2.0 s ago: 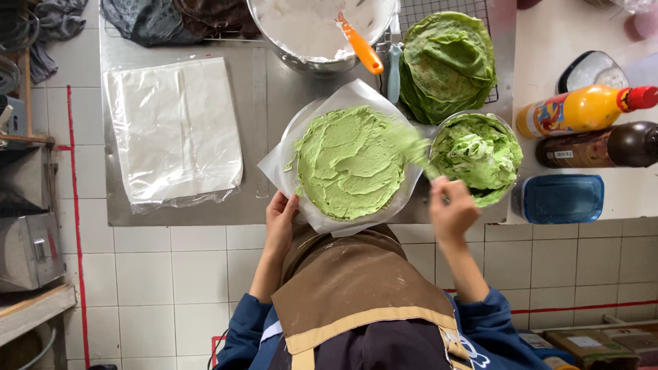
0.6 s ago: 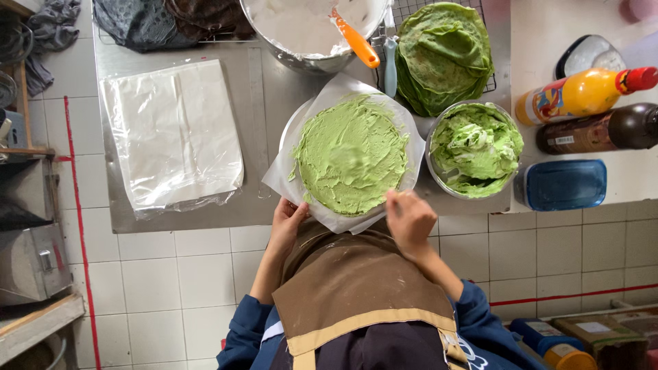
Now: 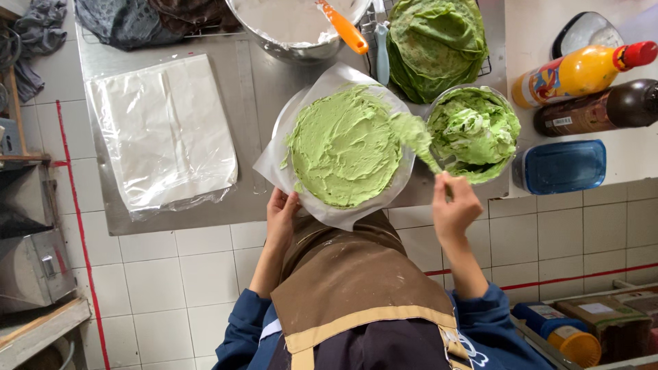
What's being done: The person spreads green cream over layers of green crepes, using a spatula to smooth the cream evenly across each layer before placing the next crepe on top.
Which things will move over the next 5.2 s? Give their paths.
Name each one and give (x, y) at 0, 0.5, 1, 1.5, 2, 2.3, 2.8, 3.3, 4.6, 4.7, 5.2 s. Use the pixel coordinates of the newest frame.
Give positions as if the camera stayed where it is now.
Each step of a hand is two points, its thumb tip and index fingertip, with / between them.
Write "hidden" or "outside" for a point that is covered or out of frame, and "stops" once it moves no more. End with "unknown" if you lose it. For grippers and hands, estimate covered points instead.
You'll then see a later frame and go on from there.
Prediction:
green spatula: (428, 157) (410, 183) (400, 185) (377, 184) (377, 202) (426, 165) (403, 152) (343, 153) (322, 158) (332, 154) (364, 154)
left hand: (294, 194)/(295, 182) (288, 195)/(280, 178) (292, 194)/(281, 176) (285, 193)/(280, 180) (277, 199)/(278, 184) (291, 199)/(290, 189) (273, 193)/(280, 181) (282, 194)/(283, 181) (275, 168)/(284, 160) (280, 171)/(286, 165) (286, 186)/(292, 182)
right hand: (436, 176)/(437, 188) (426, 198)/(430, 207) (418, 201)/(419, 204) (391, 193)/(396, 194) (399, 203)/(402, 210) (438, 184)/(441, 192) (422, 152)/(426, 161) (369, 145)/(377, 156) (349, 166)/(355, 166) (352, 154)/(361, 156) (378, 150)/(389, 163)

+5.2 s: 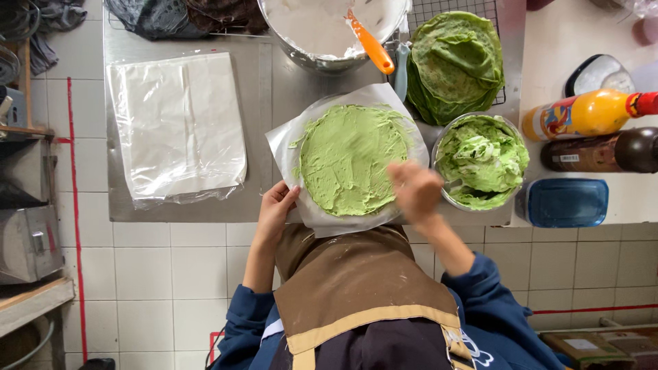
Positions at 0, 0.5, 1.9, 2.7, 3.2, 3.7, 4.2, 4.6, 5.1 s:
green spatula: (382, 164) (423, 149) (479, 201) (498, 210) stops
crepe cake on paper-lined turntable: (353, 160) (350, 159) (336, 157) (343, 163) stops
thin green crepe: (456, 61) (456, 61) (456, 61) (481, 67) (522, 63) (543, 87) (497, 101) (440, 128) (383, 137)
left hand: (297, 187)/(302, 184) (295, 187)/(301, 182) (283, 174)/(288, 171) (514, 125)/(516, 112) (525, 92)/(545, 43) (524, 94)/(531, 81) (491, 89)/(480, 78) (397, 117)/(394, 109) (325, 117)/(325, 117)
right hand: (392, 163)/(401, 176) (431, 169)/(432, 183) (515, 223)/(521, 218) (509, 52)/(511, 36) (539, 60)/(542, 53) (601, 66)/(604, 59) (574, 77)/(582, 69) (499, 110)/(506, 105) (435, 125)/(441, 120)

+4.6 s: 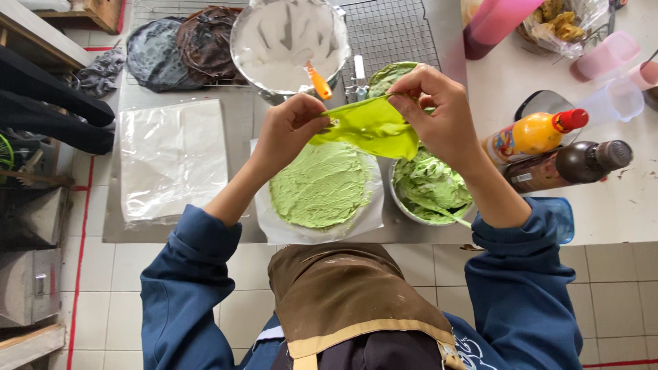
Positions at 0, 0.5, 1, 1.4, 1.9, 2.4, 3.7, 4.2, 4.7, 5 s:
thin green crepe: (365, 127) (315, 137) (298, 141) (301, 189) (308, 178) (309, 176) (309, 172) stops
left hand: (326, 119)/(324, 114) (262, 118)/(264, 120) (245, 124)/(245, 127) (257, 163)/(257, 163) (279, 131)/(276, 133) (281, 127)/(278, 129) (279, 195)/(276, 148) (271, 181)/(270, 150) (286, 193)/(292, 176) (322, 228)/(328, 200)
right hand: (391, 99)/(395, 95) (343, 115)/(348, 111) (334, 123)/(335, 120) (339, 164)/(339, 161) (330, 135)/(332, 138) (331, 132)/(335, 132) (321, 189)/(323, 150) (320, 208)/(325, 160) (342, 198)/(343, 177) (349, 197)/(350, 176)

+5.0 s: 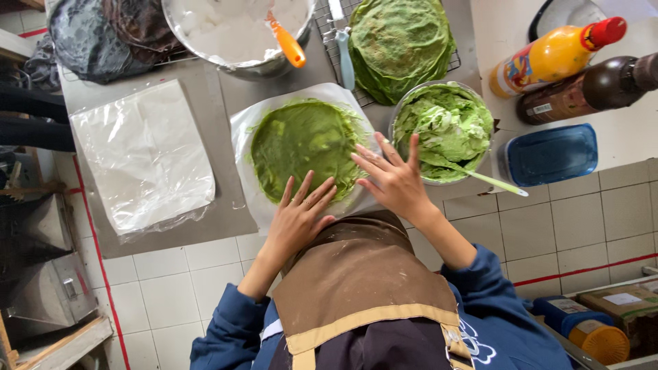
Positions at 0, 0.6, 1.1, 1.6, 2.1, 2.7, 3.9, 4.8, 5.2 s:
green spatula: (481, 177) (480, 170) (509, 148) (495, 156) (532, 154) (477, 183) (399, 149) (388, 169) (380, 182)
crepe cake on paper-lined turntable: (305, 154) (305, 154) (305, 154) (305, 154) (305, 154) (305, 154) (323, 156) stops
thin green crepe: (304, 153) (320, 155) stops
metal bowl of green cream: (442, 133) (442, 133) (449, 139) (460, 134) (475, 138) (480, 137) (440, 138) stops
left hand: (334, 218)/(335, 186) (438, 218)/(441, 205) (430, 182)/(422, 170) (432, 172)/(433, 168) (438, 174)/(427, 164) (432, 173)/(433, 164) (276, 200)/(285, 195) (272, 197)/(282, 193) (275, 197)/(279, 190)
right hand: (357, 179)/(354, 156) (490, 178)/(500, 174) (533, 161)/(536, 158) (509, 163)/(515, 168) (573, 168)/(582, 173) (498, 186)/(506, 192) (417, 168)/(420, 172) (407, 183)/(410, 189) (397, 191)/(401, 198)

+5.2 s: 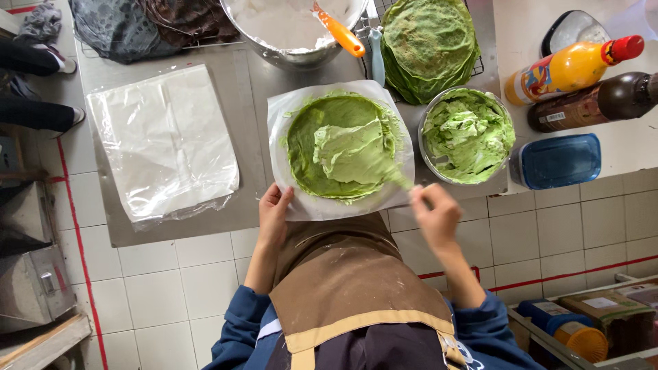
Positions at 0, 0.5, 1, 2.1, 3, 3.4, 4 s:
green spatula: (398, 178) (407, 179) (397, 172) (373, 196) (413, 179) (398, 158) (432, 172)
left hand: (290, 188)/(293, 181) (293, 193)/(296, 191) (302, 194)/(302, 190) (299, 198)/(294, 186) (291, 195)/(282, 186) (291, 192)/(285, 181) (300, 202)/(300, 192)
right hand: (415, 188)/(419, 195) (423, 189)/(426, 195) (408, 175)/(409, 187) (391, 204)/(395, 208) (425, 195)/(427, 200) (413, 173)/(416, 184) (448, 188)/(451, 195)

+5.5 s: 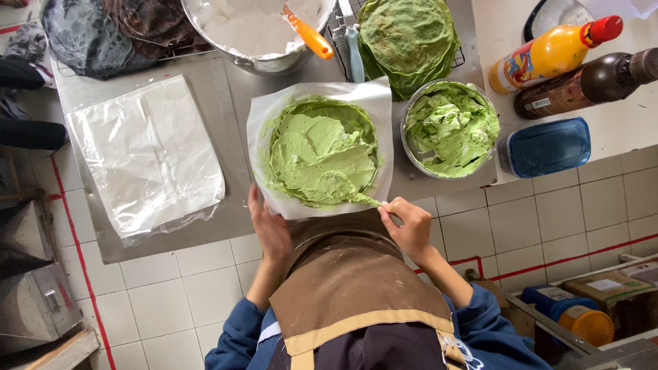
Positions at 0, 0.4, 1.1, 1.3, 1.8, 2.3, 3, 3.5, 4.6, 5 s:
green spatula: (361, 197) (370, 197) (401, 171) (384, 193) (387, 171) (426, 162) (373, 187) (396, 153) (332, 175) (375, 141)
left hand: (265, 202)/(262, 186) (277, 193)/(283, 190) (289, 203)/(294, 198) (299, 205)/(299, 200) (295, 206)/(296, 196) (276, 193)/(275, 179) (277, 200)/(276, 190) stops
right hand: (381, 207)/(387, 209) (390, 203)/(396, 211) (414, 186)/(416, 195) (401, 205)/(404, 209) (403, 184)/(406, 192) (435, 179)/(439, 185) (389, 193)/(393, 200) (408, 162)/(416, 174) (349, 170)/(357, 176) (380, 136)/(382, 144)

